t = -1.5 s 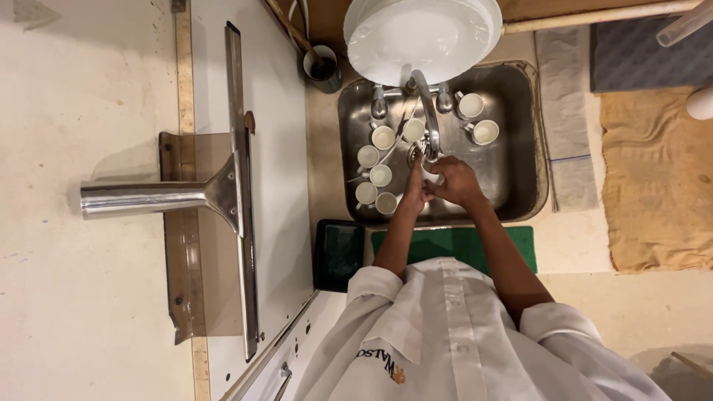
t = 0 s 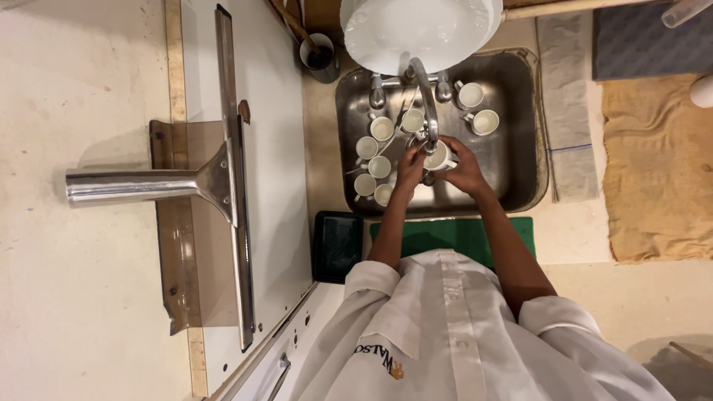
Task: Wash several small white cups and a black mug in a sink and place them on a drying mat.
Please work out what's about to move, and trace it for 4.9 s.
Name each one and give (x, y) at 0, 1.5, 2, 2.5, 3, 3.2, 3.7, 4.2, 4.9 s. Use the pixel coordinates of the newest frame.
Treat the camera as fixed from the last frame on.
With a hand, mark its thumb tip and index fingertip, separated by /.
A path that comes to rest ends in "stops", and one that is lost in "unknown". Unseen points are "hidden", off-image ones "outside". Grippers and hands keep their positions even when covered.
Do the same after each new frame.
small white cup: (439, 156) (423, 161) (419, 162) (434, 157) (435, 154) (433, 158) (436, 157) (424, 163) (429, 162)
left hand: (427, 149)/(430, 141) (412, 136)/(412, 154) (411, 138)/(415, 150) (435, 155)/(435, 149) (435, 150)/(433, 145) (435, 156)/(431, 147) (427, 152)/(432, 153) (417, 148)/(420, 154) (432, 166)/(427, 158)
right hand: (431, 173)/(437, 137) (429, 147)/(421, 143) (419, 138)/(413, 151) (438, 141)/(430, 145) (443, 141)/(426, 141) (444, 137)/(422, 145) (433, 159)/(437, 139) (419, 174)/(423, 141) (430, 143)/(424, 142)

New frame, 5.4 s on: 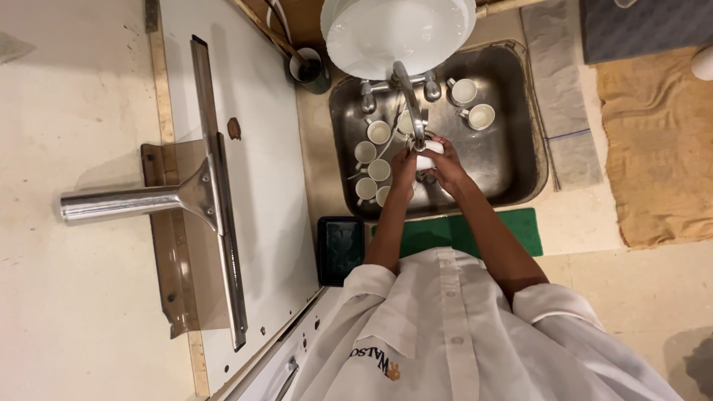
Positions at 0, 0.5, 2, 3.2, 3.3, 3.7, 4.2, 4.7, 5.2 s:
right hand: (423, 150)/(431, 137) (427, 140)/(417, 151) (424, 146)/(426, 139) (428, 146)/(432, 134) (428, 149)/(433, 134) (428, 155)/(422, 135) (427, 137)/(421, 150) (427, 140)/(425, 138) (430, 138)/(431, 137)

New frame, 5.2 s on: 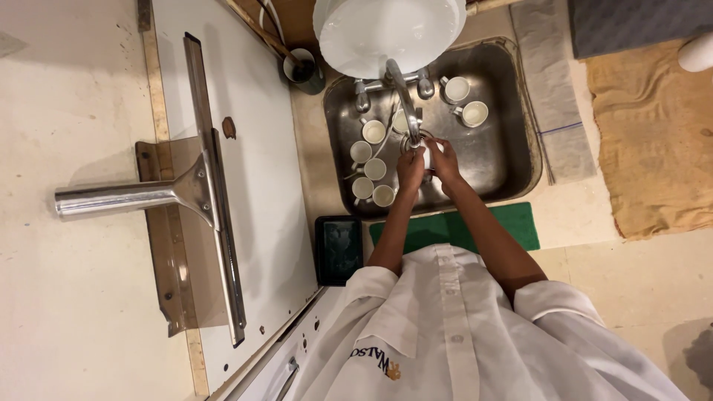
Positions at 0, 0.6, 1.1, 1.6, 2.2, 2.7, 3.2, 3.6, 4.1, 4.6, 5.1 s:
left hand: (421, 146)/(427, 152) (418, 147)/(424, 148) (397, 146)/(423, 150) (418, 149)/(421, 153) (417, 147)/(415, 144) (408, 151)/(413, 151) (417, 149)/(421, 150) (413, 148)/(421, 150) (414, 147)/(420, 150) (424, 172)/(421, 159) (410, 147)/(420, 155)
right hand: (429, 139)/(430, 139) (434, 138)/(431, 138) (442, 131)/(425, 145) (429, 155)/(437, 145) (421, 167)/(427, 144) (423, 147)/(427, 151) (427, 147)/(430, 138) (432, 142)/(435, 137) (426, 153)/(425, 138) stops

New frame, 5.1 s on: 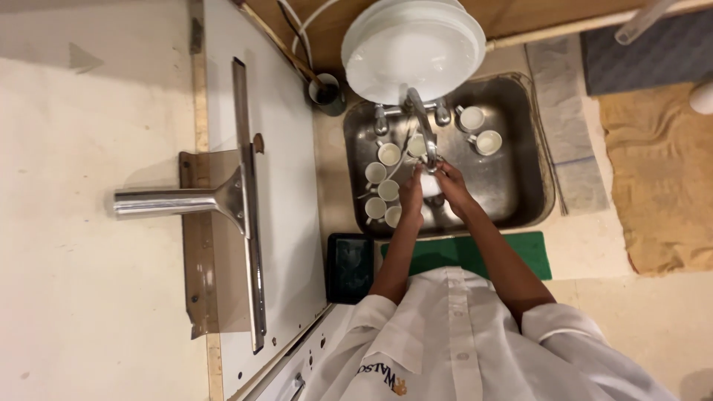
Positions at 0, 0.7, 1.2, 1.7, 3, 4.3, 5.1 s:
small white cup: (430, 183) (427, 176) (408, 163) (405, 166) (417, 161) stops
left hand: (419, 166)/(428, 175) (432, 191)/(430, 172) (422, 165)/(404, 160) (403, 157)/(400, 163) (403, 155)/(405, 155) stops
right hand: (432, 170)/(428, 169) (430, 171)/(432, 155) (418, 150)/(413, 144) (410, 152)/(410, 145) (407, 167)/(418, 148) (406, 166)/(409, 143) (405, 171)/(405, 148)

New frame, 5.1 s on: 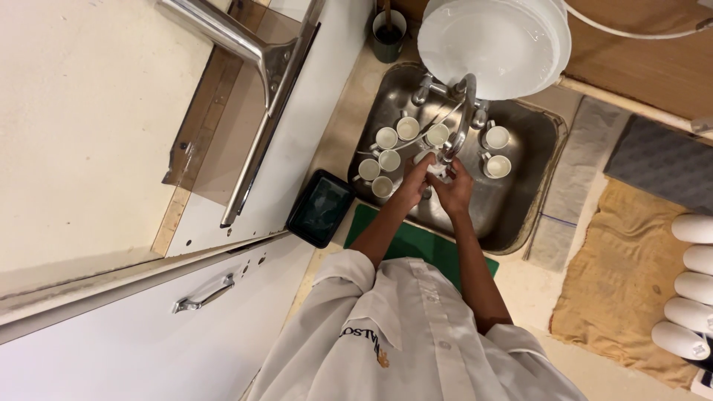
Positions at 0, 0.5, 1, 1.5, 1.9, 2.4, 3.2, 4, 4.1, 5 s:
left hand: (434, 159)/(435, 156) (437, 158)/(434, 156) (433, 153)/(432, 158) (445, 166)/(443, 161) (437, 155)/(443, 157) (442, 162)/(447, 159) (431, 150)/(430, 148) (424, 152)/(431, 156) (422, 154)/(429, 160) (418, 145)/(426, 149)
right hand: (427, 172)/(441, 153) (430, 172)/(444, 152) (437, 165)/(445, 159) (450, 156)/(438, 160) (455, 158)/(449, 153) (450, 158)/(455, 155) (439, 159)/(457, 149) (425, 175)/(435, 150) (423, 176)/(431, 150) (432, 163)/(453, 143)

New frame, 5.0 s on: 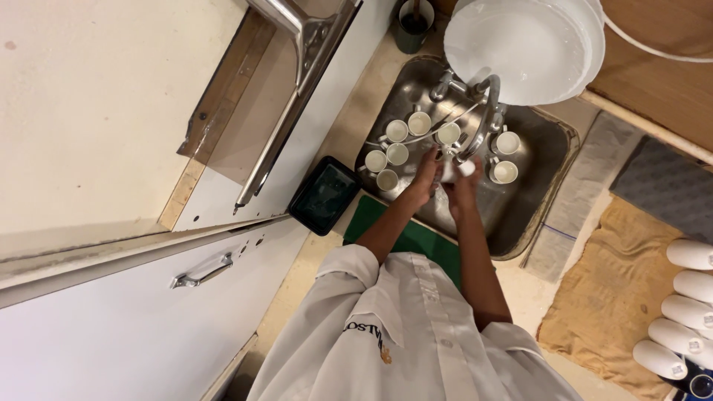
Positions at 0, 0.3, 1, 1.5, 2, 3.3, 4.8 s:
small white cup: (457, 169) (461, 170) (454, 168) (459, 191) (466, 222) (598, 300) (626, 302)
left hand: (435, 147)/(442, 152) (443, 146)/(451, 150) (443, 150)/(444, 157) (461, 180)/(453, 187) (441, 205)/(442, 225) (425, 216)/(424, 205) (401, 193)/(399, 182)
right hand: (447, 167)/(471, 150) (477, 165)/(460, 159) (475, 154)/(449, 157) (473, 179)/(459, 183) (463, 222)/(489, 220) (571, 288)/(610, 297) (566, 276)/(607, 287)

